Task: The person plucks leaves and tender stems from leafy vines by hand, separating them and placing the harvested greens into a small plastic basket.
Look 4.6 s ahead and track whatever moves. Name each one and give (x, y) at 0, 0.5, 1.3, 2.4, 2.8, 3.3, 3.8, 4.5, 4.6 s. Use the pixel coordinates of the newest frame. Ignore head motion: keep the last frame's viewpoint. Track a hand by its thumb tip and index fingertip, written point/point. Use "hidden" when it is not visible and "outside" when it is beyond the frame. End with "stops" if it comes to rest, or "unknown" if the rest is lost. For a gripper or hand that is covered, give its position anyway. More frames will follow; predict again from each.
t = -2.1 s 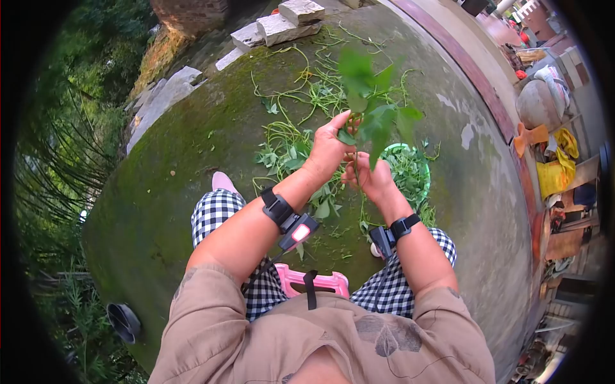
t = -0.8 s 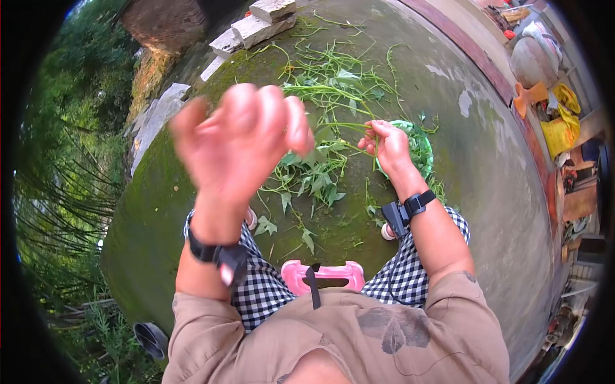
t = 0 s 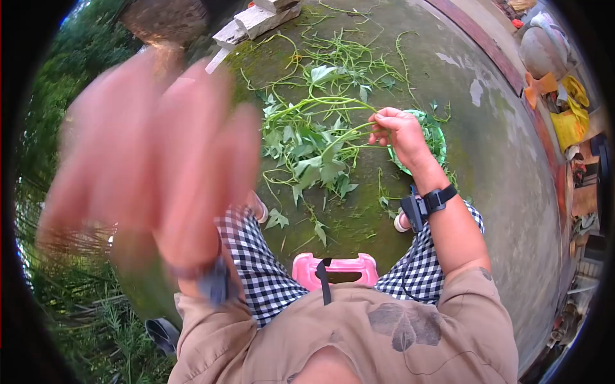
leafy green vine: (357, 113) (354, 110) (371, 107) (371, 173) (361, 134) (353, 133) stops
left hand: (90, 189)/(96, 229) (301, 99)/(299, 100) (303, 97)/(292, 99) (346, 121)/(360, 132) (338, 116)/(342, 118) (331, 103)/(337, 107) (337, 102)/(337, 107) (322, 98)/(327, 101) (312, 94)/(318, 96)
right hand: (378, 116)/(373, 121) (387, 114)/(380, 120) (399, 111)/(388, 113) (367, 135)/(363, 144) (366, 124)/(363, 132) (361, 131)/(361, 136) (367, 135)/(371, 137) (363, 132)/(364, 136) (363, 131)/(364, 137)

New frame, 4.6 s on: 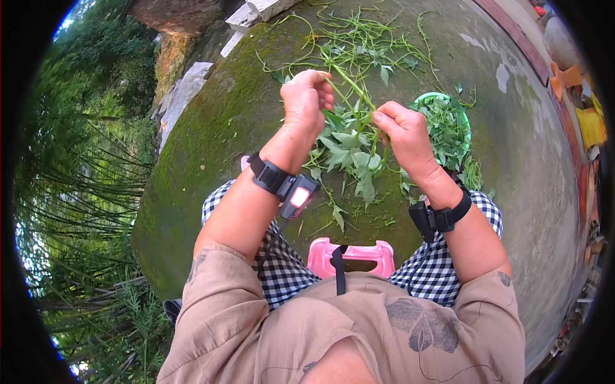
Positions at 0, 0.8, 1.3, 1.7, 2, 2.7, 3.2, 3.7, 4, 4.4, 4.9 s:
leafy green vine: (369, 117) (392, 119) (366, 116) (366, 112) (366, 114) (363, 116) (375, 119) (396, 129) (385, 128) (384, 125) (362, 121)
bunch of plucked leaf stalks: (341, 106) (250, 64) (320, 113) hidden hidden hidden (309, 85) (251, 82) (332, 121) hidden hidden
left hand: (320, 76)/(327, 77) (194, 59)/(201, 54) (343, 99)/(346, 96) (351, 97)/(350, 97) (348, 97)/(350, 102) (331, 87)/(336, 88) (281, 75)/(283, 73) (230, 63)/(235, 57) (359, 106)/(357, 104) (374, 111)/(376, 117) (357, 101)/(352, 107)
right hand: (377, 116)/(378, 122) (393, 108)/(393, 114) (366, 108)/(368, 117) (365, 109)/(369, 117) (367, 111)/(372, 117) (362, 112)/(368, 118) (374, 109)/(377, 115) (392, 109)/(392, 118) (384, 110)/(383, 119) (378, 111)/(379, 121) (366, 131)/(372, 128)

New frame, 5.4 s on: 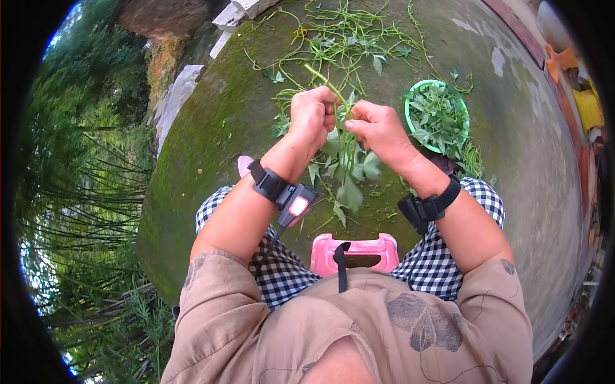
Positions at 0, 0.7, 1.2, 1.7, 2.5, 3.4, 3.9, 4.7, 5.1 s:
leafy green vine: (347, 117) (350, 113) (376, 114) (391, 107) (366, 113) (356, 112) (356, 111) (365, 113) (383, 109)
bunch of plucked leaf stalks: hidden (329, 128) (304, 97) (281, 91) (342, 134) (344, 137) (341, 138) (332, 125) (298, 99)
left hand: (332, 96)/(330, 101) (337, 88)/(335, 88) (276, 68)/(282, 68) (242, 78)/(247, 78) (361, 107)/(359, 110) (347, 102)/(337, 112) (349, 108)/(344, 112) (320, 80)/(327, 81) (264, 62)/(276, 58)
right hand: (347, 126)/(355, 126) (350, 118)/(359, 127) (373, 106)/(376, 114) (391, 101)/(395, 110) (365, 118)/(369, 126) (356, 115)/(361, 125) (357, 116)/(364, 122) (361, 120)/(368, 127) (381, 109)/(383, 117)

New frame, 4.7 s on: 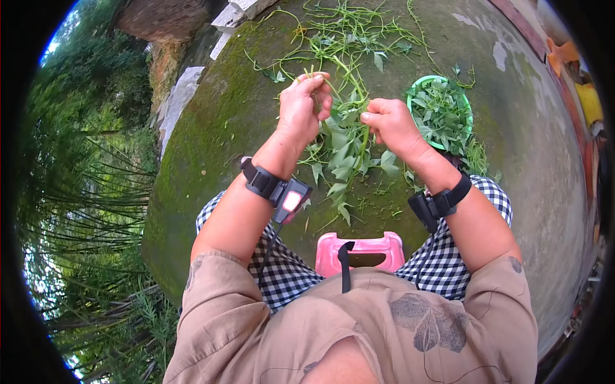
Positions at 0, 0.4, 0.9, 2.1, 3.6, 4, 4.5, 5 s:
leafy green vine: (366, 110) (384, 106) (379, 111) (356, 119) (366, 116) (379, 107) (364, 114) (370, 108)
bunch of plucked leaf stalks: (332, 123) (298, 97) (311, 130) (332, 130) (332, 127) (347, 126) (344, 142) (324, 122)
left hand: (318, 77)/(326, 78) (262, 62)/(273, 57) (335, 109)/(337, 107) (338, 99)/(339, 106) (322, 85)/(328, 87) (345, 83)/(348, 89) (358, 112)/(354, 118) (323, 87)/(326, 92)
right hand: (362, 118)/(370, 124) (383, 106)/(384, 114) (378, 105)/(377, 113) (359, 125)/(361, 125) (365, 114)/(366, 119) (378, 104)/(380, 106) unknown

